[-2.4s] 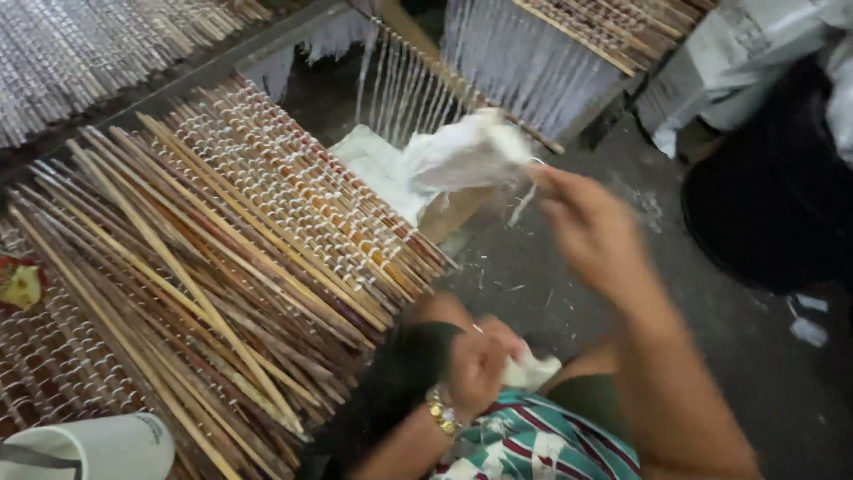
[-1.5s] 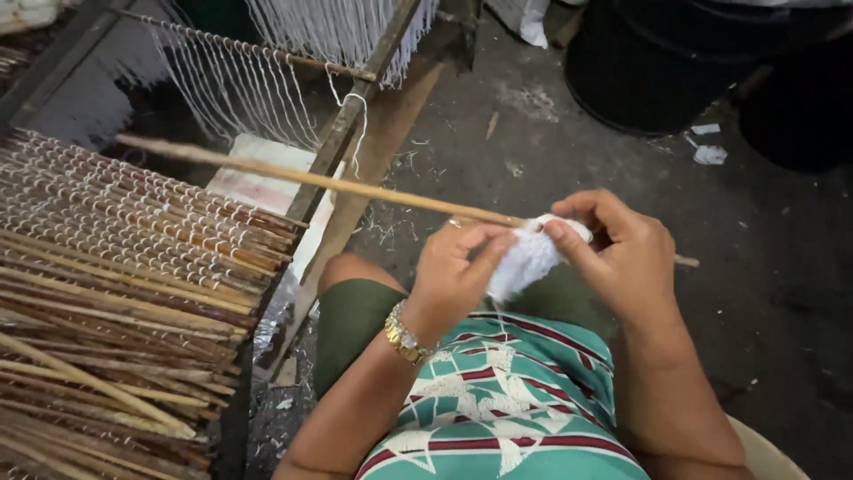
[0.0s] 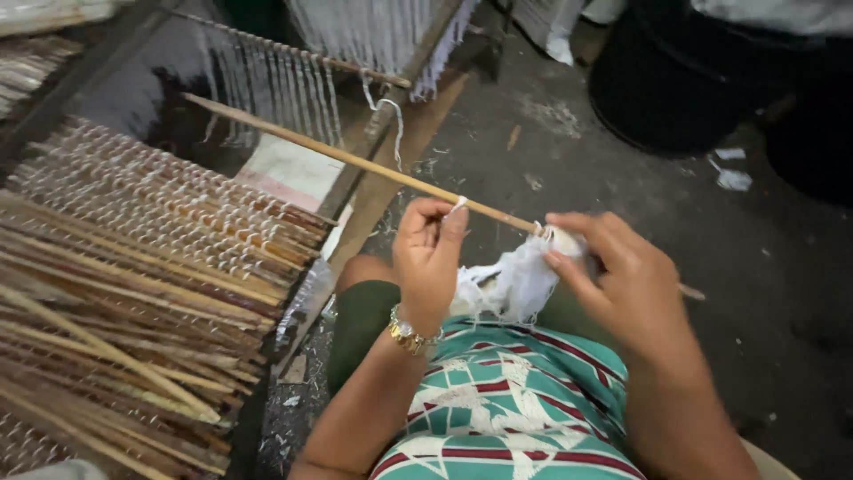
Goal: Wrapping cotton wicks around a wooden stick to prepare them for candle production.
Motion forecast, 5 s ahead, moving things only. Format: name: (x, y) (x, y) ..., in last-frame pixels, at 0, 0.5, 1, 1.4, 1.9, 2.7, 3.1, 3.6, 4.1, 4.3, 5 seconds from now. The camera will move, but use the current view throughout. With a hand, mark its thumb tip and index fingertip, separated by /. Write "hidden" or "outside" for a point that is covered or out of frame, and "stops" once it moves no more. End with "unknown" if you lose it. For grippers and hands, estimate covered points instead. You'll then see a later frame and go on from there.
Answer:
wooden stick with bunched wicks: (446, 197) (554, 136) (280, 25) (236, 110) (251, 118) stops
wooden stick with spaced hanging wicks: (287, 48) (287, 48) (287, 48) (287, 48) (287, 48) (297, 44) (293, 25) outside outside outside outside
few white wick strands: (460, 213) (378, 248) (401, 320) (401, 318) (440, 250) (420, 133) (412, 110) (566, 36) (605, 169) (594, 164) (567, 143)
left hand: (457, 215)/(452, 216) (391, 243)/(398, 245) (476, 305)/(471, 309) (474, 293)/(471, 295) (448, 232)/(450, 231) (357, 73)/(350, 84) (358, 55)/(363, 61) outside (652, 83)/(641, 74) (597, 118)/(607, 126) (603, 126)/(602, 121)
right hand: (552, 257)/(555, 225) (686, 224)/(679, 179) (357, 63)/(333, 18) (319, 146)/(293, 127) (434, 225)/(431, 215) (425, 92)/(423, 90) (428, 74)/(425, 67) outside (698, 83)/(689, 49) (676, 111)/(674, 89) (633, 125)/(634, 95)

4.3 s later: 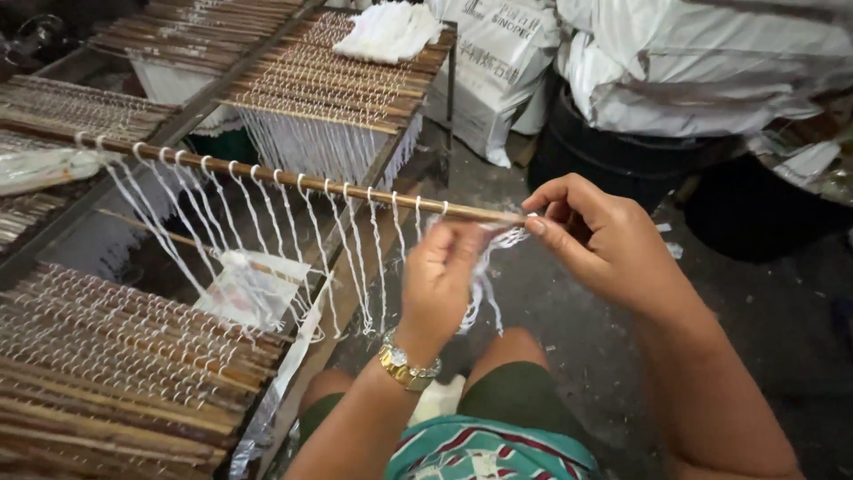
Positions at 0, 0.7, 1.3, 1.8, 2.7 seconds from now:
wooden stick with spaced hanging wicks: (280, 176) (251, 174) (246, 169) (245, 158) (140, 80)
few white wick strands: (486, 267) (463, 252) (453, 262) (467, 292) (361, 186)
left hand: (480, 232)/(492, 236) (485, 238)/(488, 232) (431, 231)/(444, 235) (404, 228)/(423, 245) (373, 285)/(384, 308)
right hand: (533, 224)/(531, 208) (508, 235)/(504, 213) (516, 234)/(489, 208) (483, 210)/(473, 197) (365, 67)/(345, 61)

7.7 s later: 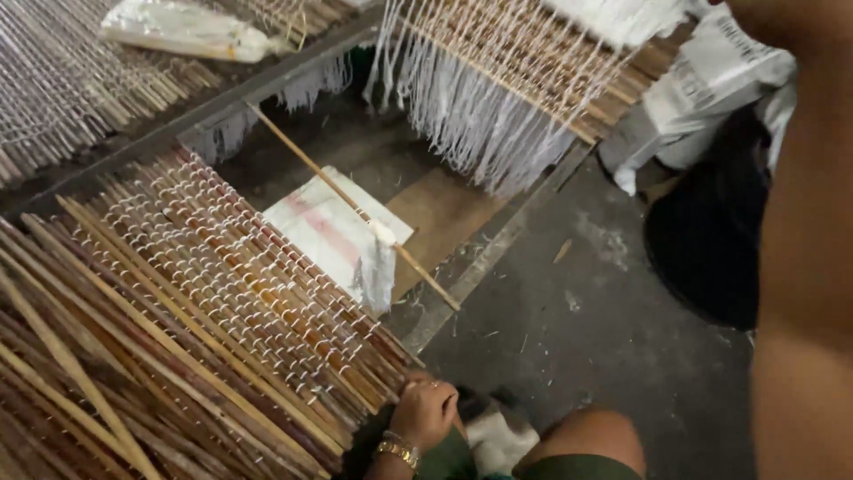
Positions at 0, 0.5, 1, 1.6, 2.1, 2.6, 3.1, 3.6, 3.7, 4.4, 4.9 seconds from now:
wooden stick with bunched wicks: (353, 207) (353, 207) (353, 207) (353, 207) (429, 200) (539, 433) (580, 429) (554, 430) (577, 420) (651, 468) (793, 222)
wooden stick with spaced hanging wicks: hidden (480, 74) (489, 79) (507, 88) (507, 88) hidden hidden hidden hidden hidden hidden
bundle of white cotton wicks: hidden hidden hidden hidden hidden outside outside (617, 479) (601, 461) (455, 409) outside
left hand: (452, 397)/(455, 402) (446, 404)/(450, 410) (451, 403)/(454, 405) (451, 395)/(451, 402) (495, 451)/(500, 442) outside/(683, 471) outside/(668, 475) outside/(643, 470) (651, 468)/(632, 444) (404, 376)/(364, 337) outside

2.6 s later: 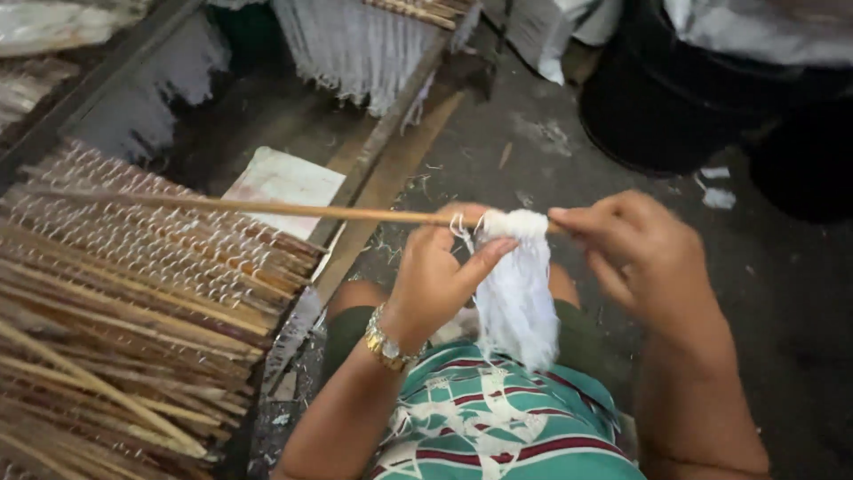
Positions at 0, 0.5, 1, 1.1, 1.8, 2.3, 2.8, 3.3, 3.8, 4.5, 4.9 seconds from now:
wooden stick with bunched wicks: (360, 215) (395, 204) (378, 213) (395, 201) (497, 240) outside (236, 128) stops
pale wooden stick: (87, 380) (87, 380) (87, 380) (87, 380) (87, 380) (87, 380) (87, 380) (87, 380) (79, 318) (635, 314) (626, 340)
bundle of white cotton wicks: (500, 260) (478, 254) (474, 257) (456, 246) (313, 233) (471, 338) (442, 328) (444, 322) (423, 307) (436, 268) (446, 267)
left hand: (508, 246)/(493, 216) (519, 263)/(508, 239) (514, 261)/(498, 247) (489, 235)/(482, 229) (239, 204)/(213, 194) (478, 349)/(490, 341) (452, 330)/(456, 325) (454, 325)/(459, 318) (421, 310)/(421, 295) (421, 229)/(425, 223) (422, 226)/(436, 216)
right hand: (585, 238)/(552, 214) (558, 256)/(540, 234) (567, 251)/(530, 232) (576, 248)/(542, 228) (646, 279)/(625, 257) (573, 63)/(562, 8) (323, 157)/(294, 140) (231, 231)/(217, 232) (193, 388)/(177, 390) (482, 259)/(504, 260) (488, 259)/(506, 264)

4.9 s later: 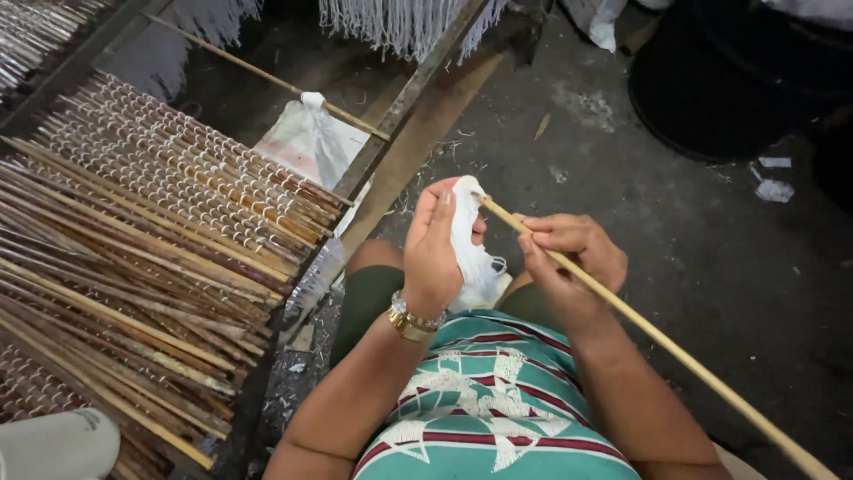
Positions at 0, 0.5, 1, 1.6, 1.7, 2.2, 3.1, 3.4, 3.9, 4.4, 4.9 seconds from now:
pale wooden stick: (653, 333) (671, 313) (651, 262) (445, 154) (411, 140) (538, 202) (528, 206) (515, 199) (535, 196) (517, 205) (532, 202)
bundle of white cotton wicks: (469, 240) (485, 229) (501, 256) (424, 180) (450, 198) (566, 272) (559, 260) (582, 252) (566, 265) (564, 262) (571, 261)
left hand: (448, 194)/(464, 185) (479, 209)/(477, 195) (520, 225)/(517, 209) (390, 151)/(392, 140) (427, 135)/(423, 123) (432, 176)/(452, 175) (459, 181)/(491, 171) (573, 244)/(571, 225) (497, 210)/(510, 213) (559, 231)/(556, 219) (514, 211)/(528, 217)
right hand: (516, 235)/(534, 242) (533, 225)/(554, 236) (552, 234)/(565, 232) (762, 211)/(764, 208) (679, 221)/(689, 209) (574, 218)/(568, 196) (581, 221)/(578, 205) (619, 214)/(598, 197) (597, 229)/(615, 206) (593, 231)/(606, 203) (600, 227)/(615, 206)

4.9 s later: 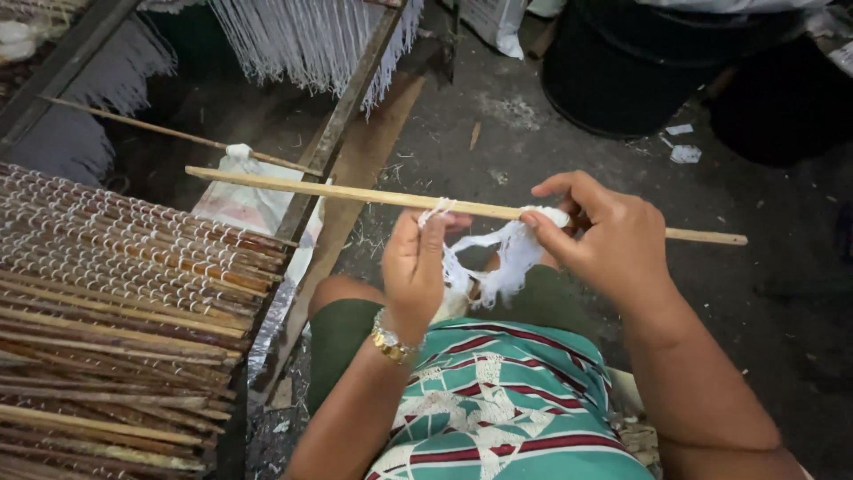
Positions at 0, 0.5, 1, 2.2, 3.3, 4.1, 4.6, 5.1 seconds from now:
pale wooden stick: (467, 207) (457, 199) (493, 189) (532, 163) (558, 169) (492, 175) (514, 174) (506, 174)
bundle of white cotton wicks: (513, 253) (504, 250) (521, 231) (545, 234) (572, 226) (547, 234) (550, 241) (541, 239)
left hand: (450, 218)/(466, 221) (484, 223)/(487, 215) (427, 199)/(434, 199) (331, 166)/(338, 173) (572, 202)/(576, 199) (533, 203)/(539, 198) (499, 194)/(507, 190) (448, 176)/(468, 190)
right hand: (532, 217)/(540, 195) (533, 211)/(539, 204) (541, 196)/(551, 195) (585, 173)/(589, 166) (612, 182)/(606, 172) (573, 194)/(569, 189) (581, 193)/(568, 178) (575, 194)/(562, 183)

